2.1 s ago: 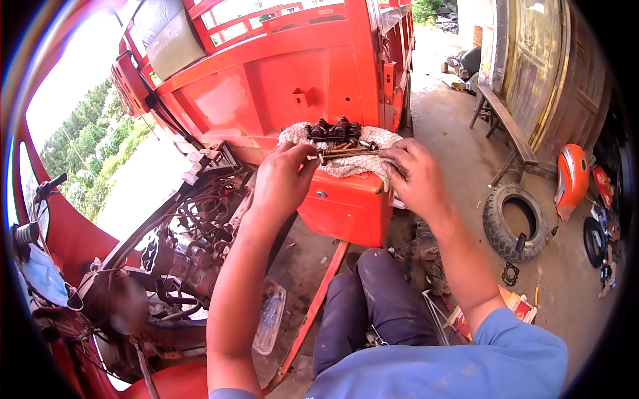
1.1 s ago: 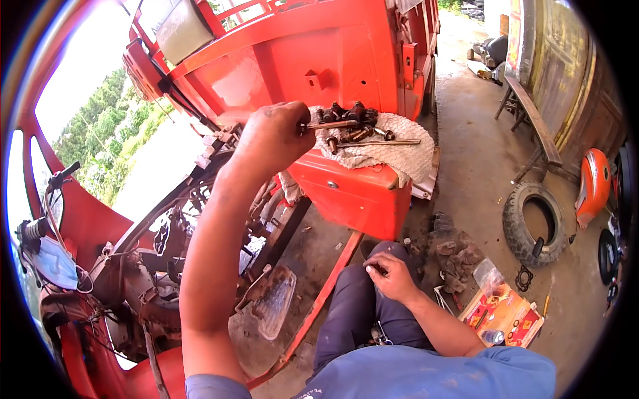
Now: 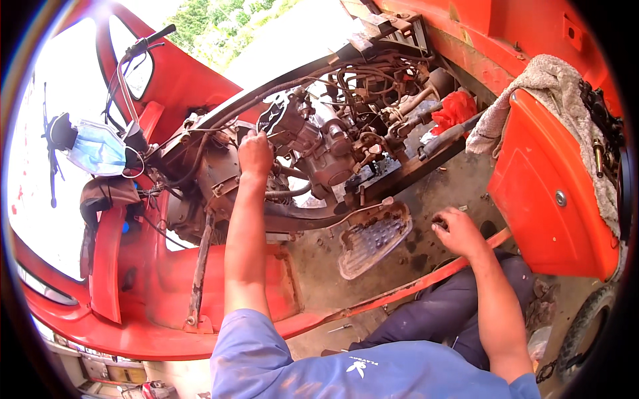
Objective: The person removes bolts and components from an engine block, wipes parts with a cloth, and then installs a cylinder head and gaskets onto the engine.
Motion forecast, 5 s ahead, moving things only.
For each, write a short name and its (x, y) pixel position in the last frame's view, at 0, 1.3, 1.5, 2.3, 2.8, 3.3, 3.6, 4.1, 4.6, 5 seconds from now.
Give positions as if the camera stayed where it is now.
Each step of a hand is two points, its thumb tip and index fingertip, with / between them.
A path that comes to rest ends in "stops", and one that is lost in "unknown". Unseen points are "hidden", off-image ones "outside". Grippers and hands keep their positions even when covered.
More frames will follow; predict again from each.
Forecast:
left hand: (267, 144)/(261, 141) (282, 132)/(276, 133) (284, 132)/(277, 133) (285, 131)/(278, 132) (283, 132)/(276, 132) (283, 132)/(278, 132) (283, 132)/(277, 135) (279, 134)/(276, 131) (281, 133)/(276, 130) (283, 131)/(277, 131)

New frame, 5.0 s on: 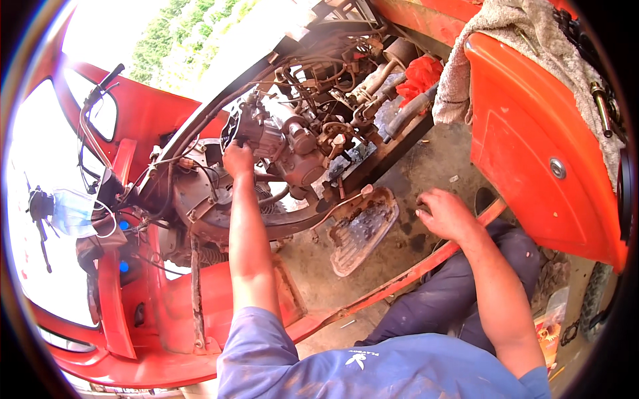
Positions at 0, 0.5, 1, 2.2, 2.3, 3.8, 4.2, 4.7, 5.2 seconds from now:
short flanged bolt: hidden hidden hidden hidden hidden hidden hidden (548, 213) (391, 264)
left hand: (247, 141)/(242, 141) (248, 140)/(242, 142) (245, 144)/(240, 144) (245, 144)/(239, 145) (245, 143)/(240, 144) (395, 251)/(389, 253) (397, 252)/(392, 252) (401, 256)/(394, 256) (411, 267)/(401, 231)
right hand: (420, 212)/(423, 202) (421, 212)/(423, 202) (420, 212)/(423, 203) (420, 213)/(423, 203) (420, 213)/(424, 203) (612, 267)/(618, 241) unknown

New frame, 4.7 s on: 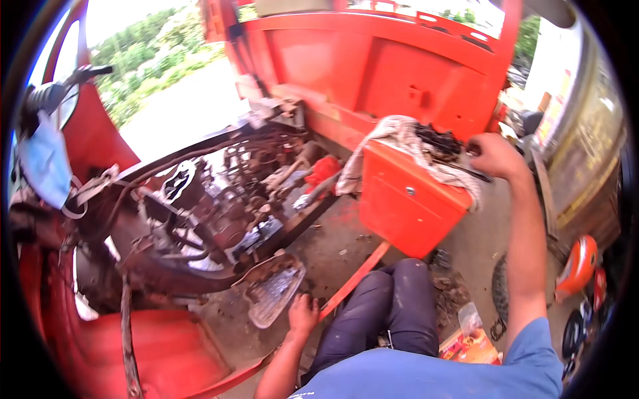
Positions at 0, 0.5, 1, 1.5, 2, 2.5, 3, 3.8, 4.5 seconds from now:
short flanged bolt: (409, 203) (334, 253) (172, 199) hidden hidden hidden hidden hidden hidden
left hand: (315, 300)/(310, 302) (342, 262)/(332, 240) (179, 198)/(175, 199) (179, 165)/(174, 165) (179, 170)/(176, 167) (179, 167)/(175, 167) (175, 172)/(172, 171) (177, 166)/(174, 168) (180, 167)/(176, 166)
right hand: (478, 160)/(473, 149) (342, 243)/(342, 243) (339, 254)/(343, 253) (344, 253)/(349, 254) stops

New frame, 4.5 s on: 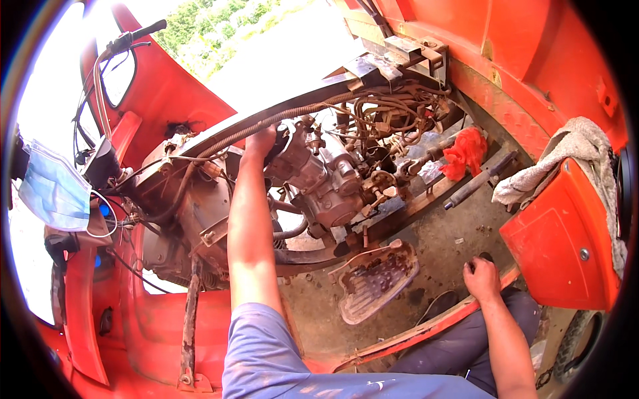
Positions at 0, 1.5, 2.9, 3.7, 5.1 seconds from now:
short flanged bolt: hidden (611, 221) (256, 148) hidden hidden
left hand: (277, 122)/(272, 119) (614, 214)/(611, 192) (256, 146)/(252, 142) (261, 147)/(258, 143) (306, 147)/(305, 149)
right hand: (468, 264)/(473, 266) (455, 258)/(457, 260) (468, 262)/(471, 263) (470, 262)/(474, 263) (458, 263)/(460, 264)

